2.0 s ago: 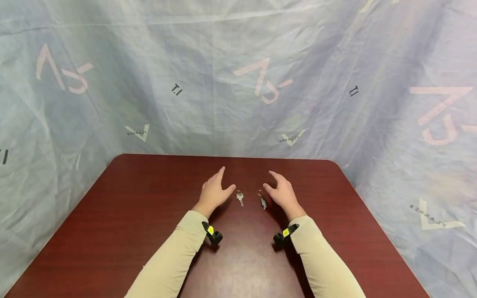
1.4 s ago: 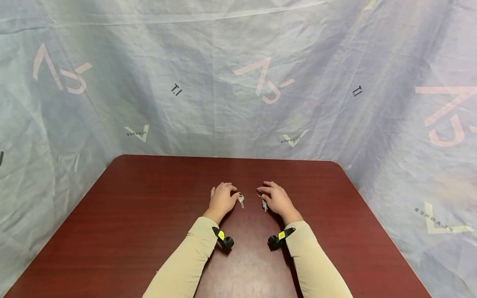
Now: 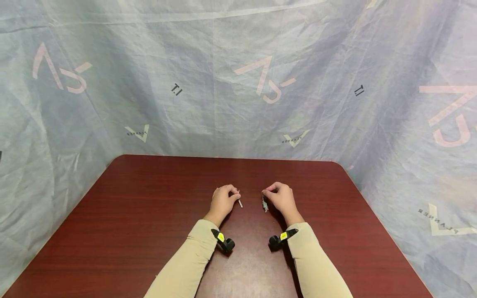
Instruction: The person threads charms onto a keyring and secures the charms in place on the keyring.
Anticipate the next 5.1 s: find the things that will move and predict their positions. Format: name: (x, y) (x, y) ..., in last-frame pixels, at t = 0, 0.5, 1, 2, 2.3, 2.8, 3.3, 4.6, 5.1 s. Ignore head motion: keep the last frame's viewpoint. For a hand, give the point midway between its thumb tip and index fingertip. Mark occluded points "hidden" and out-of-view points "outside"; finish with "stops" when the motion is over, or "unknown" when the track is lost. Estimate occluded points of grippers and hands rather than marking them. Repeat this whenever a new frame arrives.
silver key on a ring: (239, 199) (244, 190) (243, 181) (243, 174) (242, 175) (242, 175) (240, 174) stops
gray and yellow charm on a ring: (265, 204) (263, 190) (258, 180) (255, 178) (249, 174) (249, 176) (248, 176) (246, 177) (241, 175)
left hand: (239, 196) (242, 187) (242, 175) (245, 172) (244, 173) (245, 173) (244, 172) (243, 173) (240, 170)
right hand: (266, 192) (268, 186) (263, 173) (261, 164) (258, 164) (257, 165) (253, 166) (250, 166) (246, 167)

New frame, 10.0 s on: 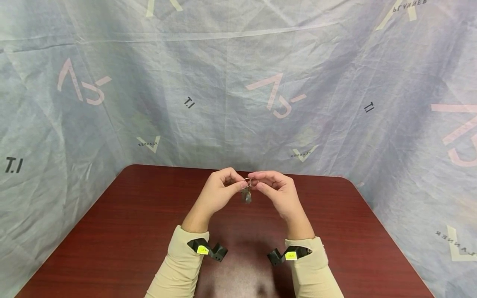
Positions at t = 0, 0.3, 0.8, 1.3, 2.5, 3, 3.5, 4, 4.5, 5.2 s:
silver key on a ring: (244, 190) (244, 190) (244, 190) (244, 190) (242, 189) (241, 189) (242, 191) (238, 191) (231, 193) (236, 200)
gray and yellow charm on a ring: (249, 195) (249, 194) (248, 194) (249, 193) (250, 197) (249, 197) (250, 196) (258, 202) (259, 193) (265, 198)
left hand: (246, 185) (246, 184) (246, 185) (246, 185) (244, 183) (243, 183) (245, 185) (242, 185) (238, 186) (240, 199)
right hand: (256, 182) (256, 182) (255, 181) (255, 181) (253, 180) (254, 178) (251, 177) (248, 181) (257, 188) (266, 201)

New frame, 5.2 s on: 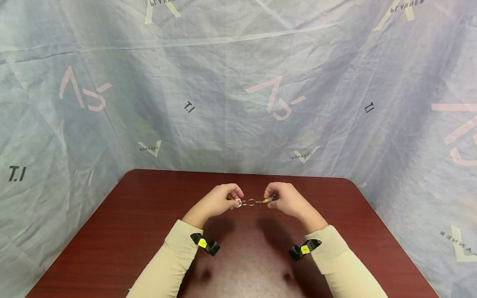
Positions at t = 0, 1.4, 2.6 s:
silver key on a ring: (238, 203) (240, 216) (242, 216)
gray and yellow charm on a ring: (266, 200) (263, 214) (262, 215)
left hand: (242, 202) (241, 214) (240, 214)
right hand: (267, 203) (270, 212) (269, 216)

